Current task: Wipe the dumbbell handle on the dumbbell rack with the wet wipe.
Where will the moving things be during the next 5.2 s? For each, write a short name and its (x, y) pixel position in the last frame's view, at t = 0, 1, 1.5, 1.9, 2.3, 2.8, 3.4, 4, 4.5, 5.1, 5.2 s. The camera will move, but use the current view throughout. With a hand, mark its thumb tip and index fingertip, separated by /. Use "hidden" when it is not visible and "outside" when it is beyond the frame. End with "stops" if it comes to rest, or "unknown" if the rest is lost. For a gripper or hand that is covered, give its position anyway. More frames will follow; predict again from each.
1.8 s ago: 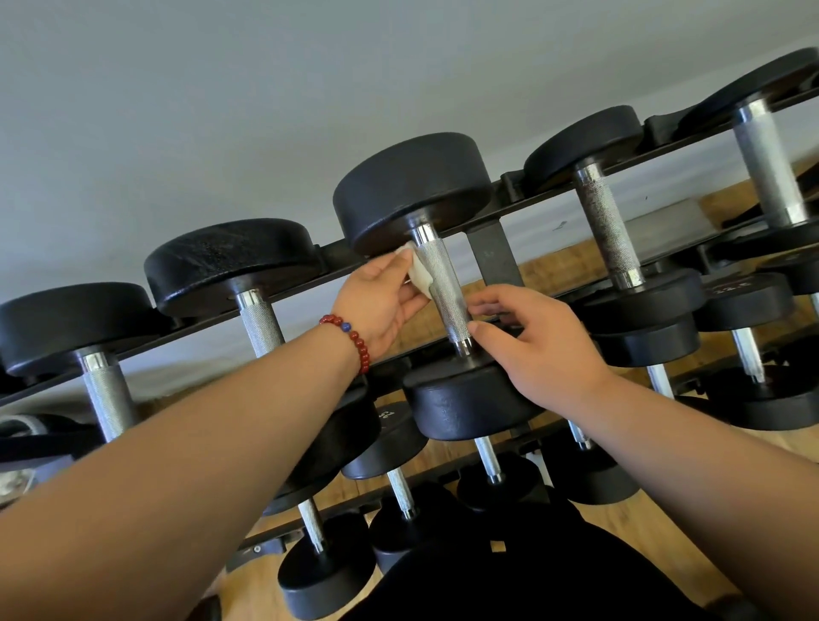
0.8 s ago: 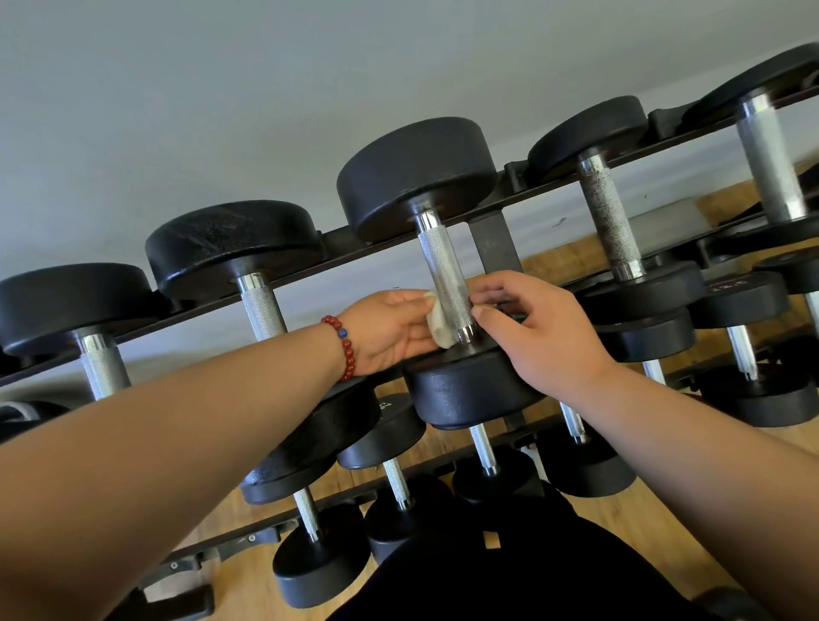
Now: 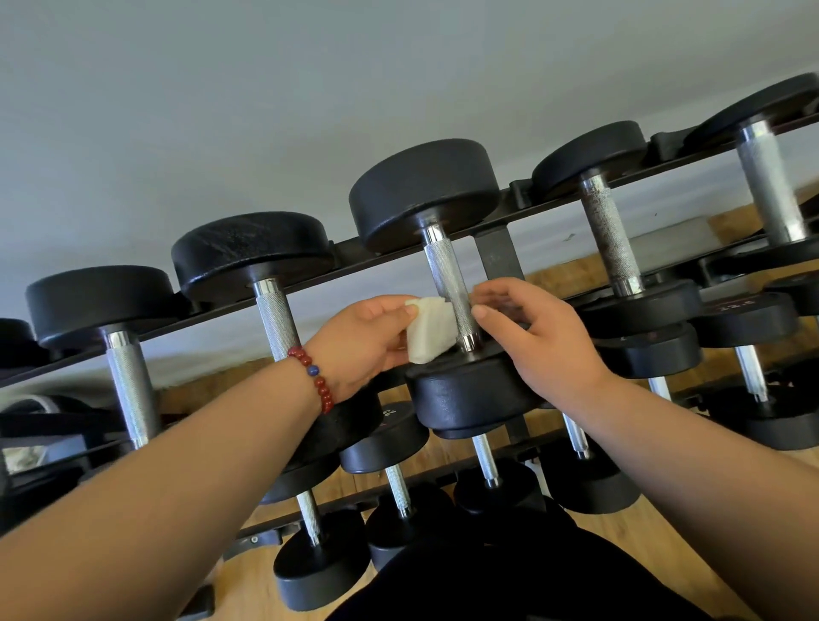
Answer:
white wet wipe: (431, 328) (493, 364) (489, 369) (501, 366) (507, 358) (530, 351) (539, 363) (561, 349) (484, 400) (464, 407) (461, 408)
left hand: (412, 310)/(434, 307) (427, 361)/(459, 350) (430, 359)/(461, 354) (453, 355)/(482, 351) (463, 362)/(484, 354) (456, 355)/(479, 351) (459, 357)/(470, 343) (459, 369)/(456, 329) (439, 384)/(431, 341) (347, 416)/(323, 391) (349, 414)/(323, 396)
right hand: (469, 309)/(466, 290) (501, 399)/(477, 364) (510, 400)/(488, 357) (509, 398)/(506, 350) (490, 403)/(482, 354) (518, 374)/(527, 314) (531, 372)/(528, 318) (564, 360)/(557, 314) (506, 427)/(461, 407) (458, 424)/(418, 389) (463, 428)/(419, 395)

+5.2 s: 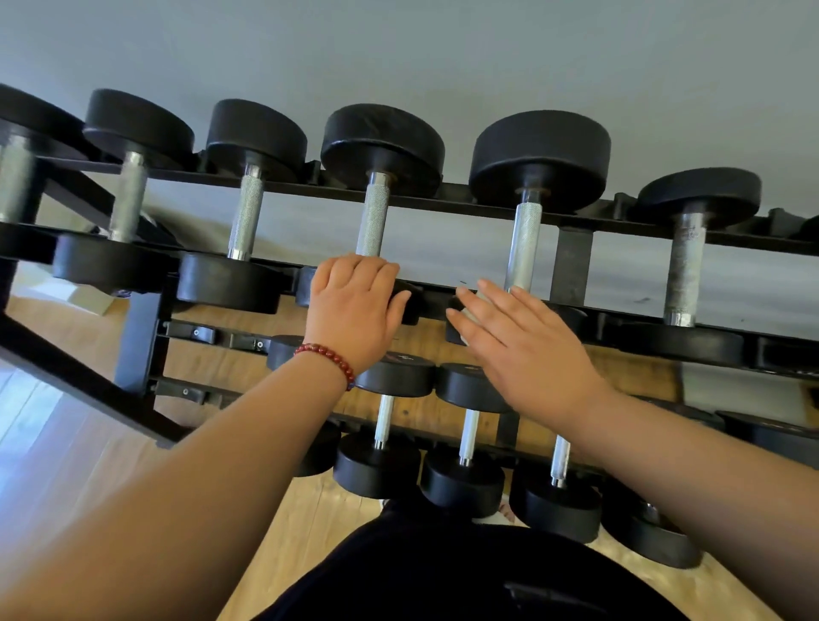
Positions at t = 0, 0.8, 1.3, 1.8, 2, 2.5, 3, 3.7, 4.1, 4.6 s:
white wet wipe: (487, 332) (463, 329) (517, 294) (550, 178) (548, 140) (542, 121) (583, 145) (549, 140) (551, 134) (547, 123)
left hand: (401, 292)/(386, 276) (396, 286)/(386, 274) (459, 281)/(451, 267) (485, 217)/(479, 193) (505, 173)/(497, 137) (524, 132)/(527, 106) (524, 132)/(527, 104) (504, 136)/(519, 103) (537, 125)/(541, 92) (537, 112)/(533, 81)
right hand: (483, 344)/(459, 307) (469, 339)/(453, 309) (517, 308)/(506, 272) (552, 189)/(551, 151) (547, 151)/(545, 118) (540, 130)/(541, 98) (576, 157)/(596, 113) (542, 155)/(541, 113) (579, 120)/(579, 87) (590, 126)/(578, 100)

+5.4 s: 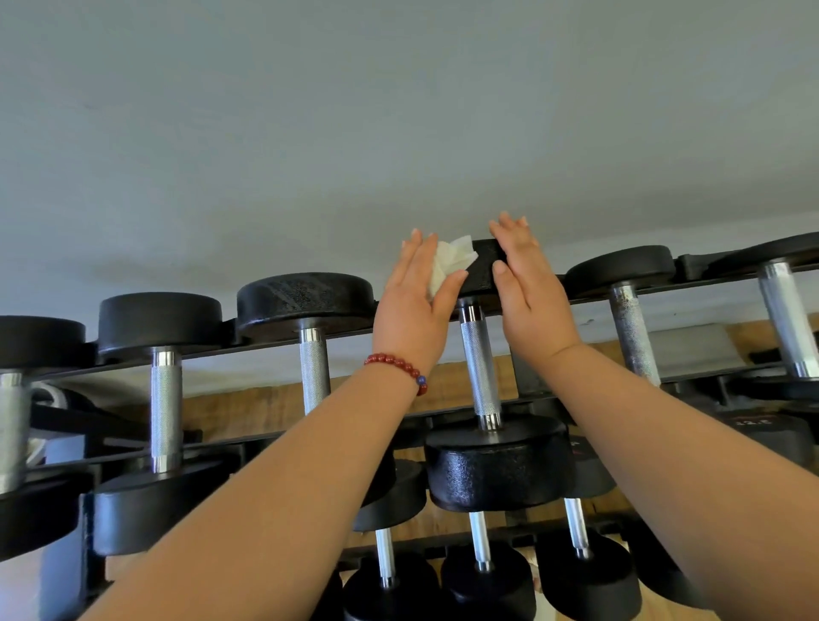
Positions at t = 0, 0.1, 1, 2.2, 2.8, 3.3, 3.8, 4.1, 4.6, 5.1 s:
white wet wipe: (452, 260) (454, 268) (615, 383) (667, 350) (665, 326) (644, 327) (625, 338) (618, 335) (610, 355) (614, 356)
left hand: (459, 267)/(431, 228) (453, 279)/(436, 234) (592, 410)/(609, 347) (647, 368)/(652, 317) (663, 336)/(641, 293) (667, 331)/(612, 305) (638, 330)/(643, 347) (631, 338)/(637, 340) (618, 358)/(620, 353) (623, 352)/(625, 348)
right hand: (499, 261)/(492, 223) (496, 271)/(500, 225) (663, 398)/(650, 351) (696, 360)/(675, 322) (698, 329)/(674, 301) (702, 362)/(670, 338) (679, 377)/(648, 355) (678, 384)/(657, 347) (676, 385)/(648, 351) (681, 384)/(656, 347)

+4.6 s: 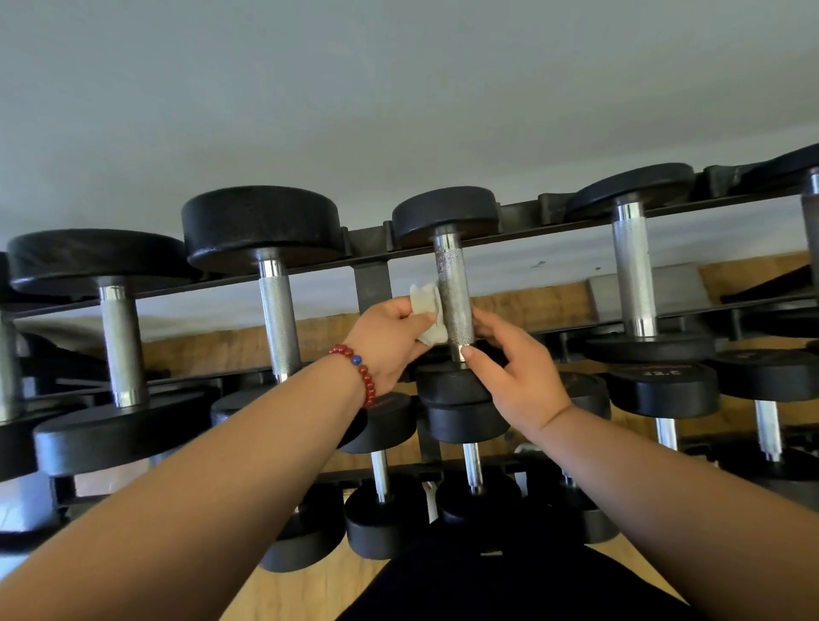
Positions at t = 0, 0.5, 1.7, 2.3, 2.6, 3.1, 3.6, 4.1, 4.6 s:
white wet wipe: (429, 311) (429, 313) (430, 314) (426, 269) (426, 267) (435, 315) (428, 320) (485, 288) (441, 285)
left hand: (434, 315)/(442, 309) (440, 308)/(443, 304) (436, 311)/(443, 304) (431, 262)/(439, 259) (432, 262)/(438, 261) (440, 306)/(446, 306) (423, 315)/(432, 312) (422, 305)/(428, 293) (416, 331)/(435, 314)
right hand: (462, 346)/(456, 308) (464, 346)/(458, 305) (466, 346)/(462, 308) (465, 345)/(462, 306) (466, 345)/(463, 307) (466, 345)/(463, 305) (461, 338)/(468, 296) (488, 282)/(495, 272) (503, 316)/(445, 291)

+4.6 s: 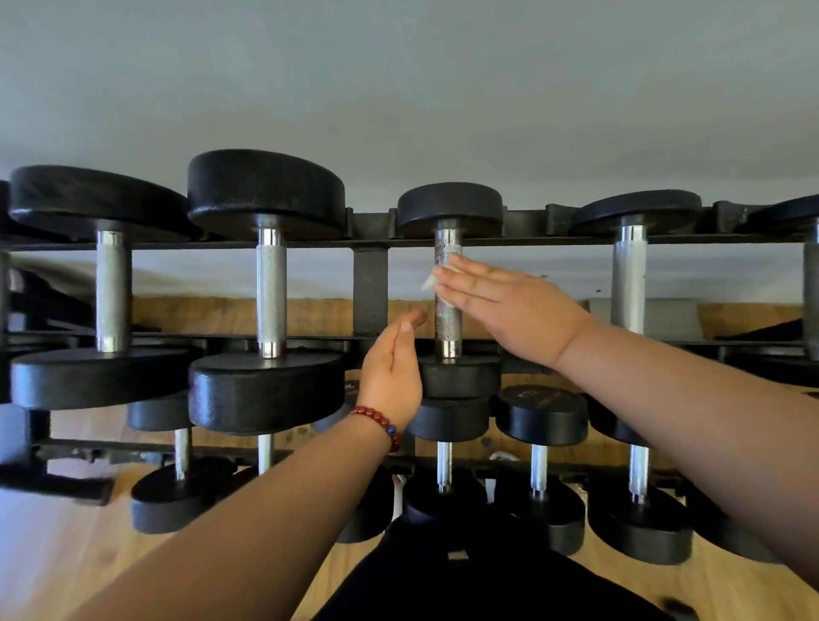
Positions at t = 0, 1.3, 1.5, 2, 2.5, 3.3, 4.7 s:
white wet wipe: (436, 279) (434, 271) (432, 322) (430, 280) (431, 306) (426, 253) (462, 280)
left hand: (405, 321)/(426, 307) (410, 329)/(430, 316) (406, 328)/(427, 315) (403, 329)/(426, 315) (405, 330)/(427, 315) (442, 344)/(430, 320) (445, 344)/(434, 322)
right hand: (493, 319)/(439, 286) (504, 298)/(444, 273) (506, 332)/(447, 322) (494, 297)/(438, 289) (494, 302)/(443, 301) (486, 269)/(437, 254) (462, 285)/(460, 254)

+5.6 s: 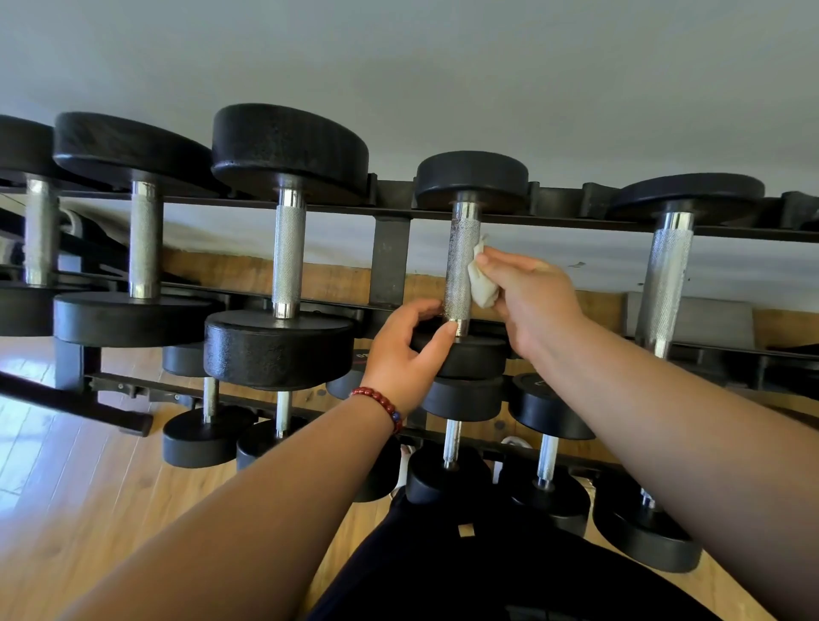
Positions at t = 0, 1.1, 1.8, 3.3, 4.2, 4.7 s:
white wet wipe: (482, 278) (478, 275) (476, 313) (482, 315) (452, 295) (416, 268)
left hand: (451, 323)/(444, 301) (450, 323)/(443, 299) (451, 322)/(444, 303) (450, 323)/(442, 299) (437, 296)/(444, 268) (359, 282)/(371, 272)
right hand: (471, 256)/(476, 249) (472, 251)/(480, 245) (471, 297)/(471, 279) (478, 297)/(475, 282) (460, 296)/(457, 283) (454, 267)/(455, 248)

